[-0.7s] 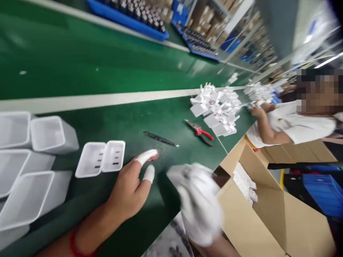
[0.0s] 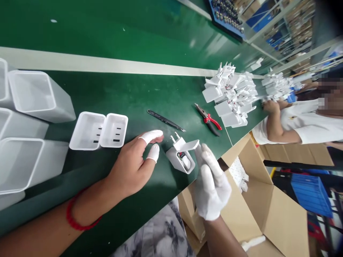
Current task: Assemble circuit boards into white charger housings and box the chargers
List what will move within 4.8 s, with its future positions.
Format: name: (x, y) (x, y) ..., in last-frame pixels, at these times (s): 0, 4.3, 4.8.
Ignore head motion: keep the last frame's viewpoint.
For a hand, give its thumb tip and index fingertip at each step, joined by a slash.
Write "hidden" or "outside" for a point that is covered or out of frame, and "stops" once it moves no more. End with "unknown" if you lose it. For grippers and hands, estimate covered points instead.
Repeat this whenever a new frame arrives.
green circuit board with white pad and plug cap: hidden outside (178, 145)
white charger housing: (114, 131) (114, 131) (125, 136)
right hand: (199, 168)/(199, 151) (3, 19)/(52, 2) (174, 169)/(176, 135)

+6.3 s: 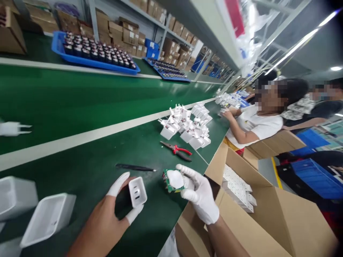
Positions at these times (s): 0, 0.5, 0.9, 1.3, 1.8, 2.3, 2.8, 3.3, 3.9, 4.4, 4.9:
green circuit board with white pad and plug cap: (174, 180) (143, 190) (152, 187) (135, 200) stops
white charger housing: (137, 192) (137, 191) (136, 199) (137, 200) (136, 202) stops
left hand: (136, 197)/(127, 172) (137, 205)/(131, 175) (141, 213)/(131, 179) (138, 214)/(137, 187) (137, 215)/(137, 189) (133, 215)/(137, 189) (134, 215)/(138, 185) stops
right hand: (184, 196)/(179, 166) (150, 203)/(144, 174) (156, 200)/(152, 173) (140, 213)/(136, 186) (139, 213)/(138, 193) (137, 207)/(139, 196) (132, 207)/(140, 199) (139, 202)/(139, 195) (140, 202)/(139, 195) stops

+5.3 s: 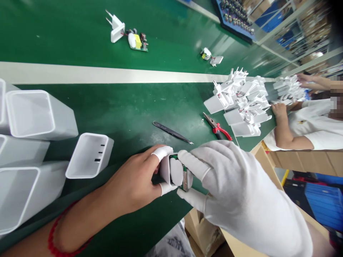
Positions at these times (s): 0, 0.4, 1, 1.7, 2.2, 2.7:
green circuit board with white pad and plug cap: (177, 171) (177, 172) (177, 171) (224, 155) (217, 154) (212, 153)
white charger housing: (166, 170) (166, 170) (164, 171) (206, 165) (205, 160) (204, 156)
left hand: (165, 179)/(171, 153) (167, 179)/(172, 152) (167, 177)/(171, 153) (155, 192)/(164, 165) unknown
right hand: (182, 176)/(182, 170) (182, 176)/(184, 171) (174, 190)/(177, 162) (210, 175)/(220, 158) unknown

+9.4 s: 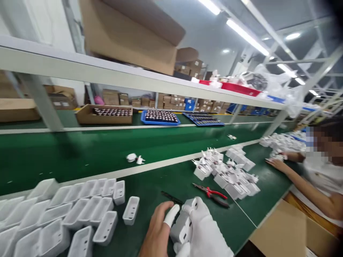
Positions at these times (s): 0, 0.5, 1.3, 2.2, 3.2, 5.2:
row of white charger housings: (184, 223) (134, 239) (149, 230) stops
white charger housing: (189, 208) (172, 228) hidden (186, 224) (196, 239) (199, 232)
green circuit board with white pad and plug cap: (132, 158) (132, 158) (148, 155) (201, 206) (228, 208) (197, 220)
left hand: (176, 238)/(177, 211) (171, 239)/(168, 222) (176, 229)/(177, 222) (175, 231)/(178, 228) (189, 238)/(196, 219) (191, 241)/(196, 217)

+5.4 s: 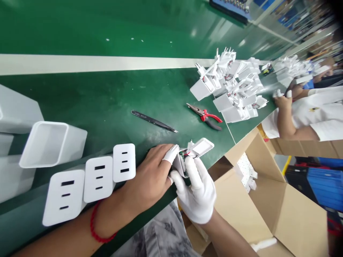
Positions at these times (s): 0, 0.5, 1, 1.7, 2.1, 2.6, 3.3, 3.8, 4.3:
white charger housing: (181, 163) (222, 174) (186, 161) (182, 160) (186, 161) (195, 158) (177, 111) (82, 6) (176, 83)
green circuit board with white pad and plug cap: (188, 157) (243, 169) (192, 161) (188, 166) (191, 165) (211, 146) (130, 47) outside (177, 65)
left hand: (166, 169)/(180, 150) (157, 169)/(169, 145) (159, 169)/(171, 145) (163, 167)/(175, 154) (160, 168)/(171, 164) (161, 171)/(175, 161) (106, 178)/(128, 168) (119, 164)/(135, 151) (95, 169)/(129, 155)
right hand: (174, 175)/(192, 160) (203, 179)/(224, 166) (189, 173)/(192, 162) (192, 159)/(189, 148) (198, 157)/(193, 145) (203, 157)/(198, 145) (186, 101)/(182, 92) (79, 5)/outside (177, 82)/(182, 66)

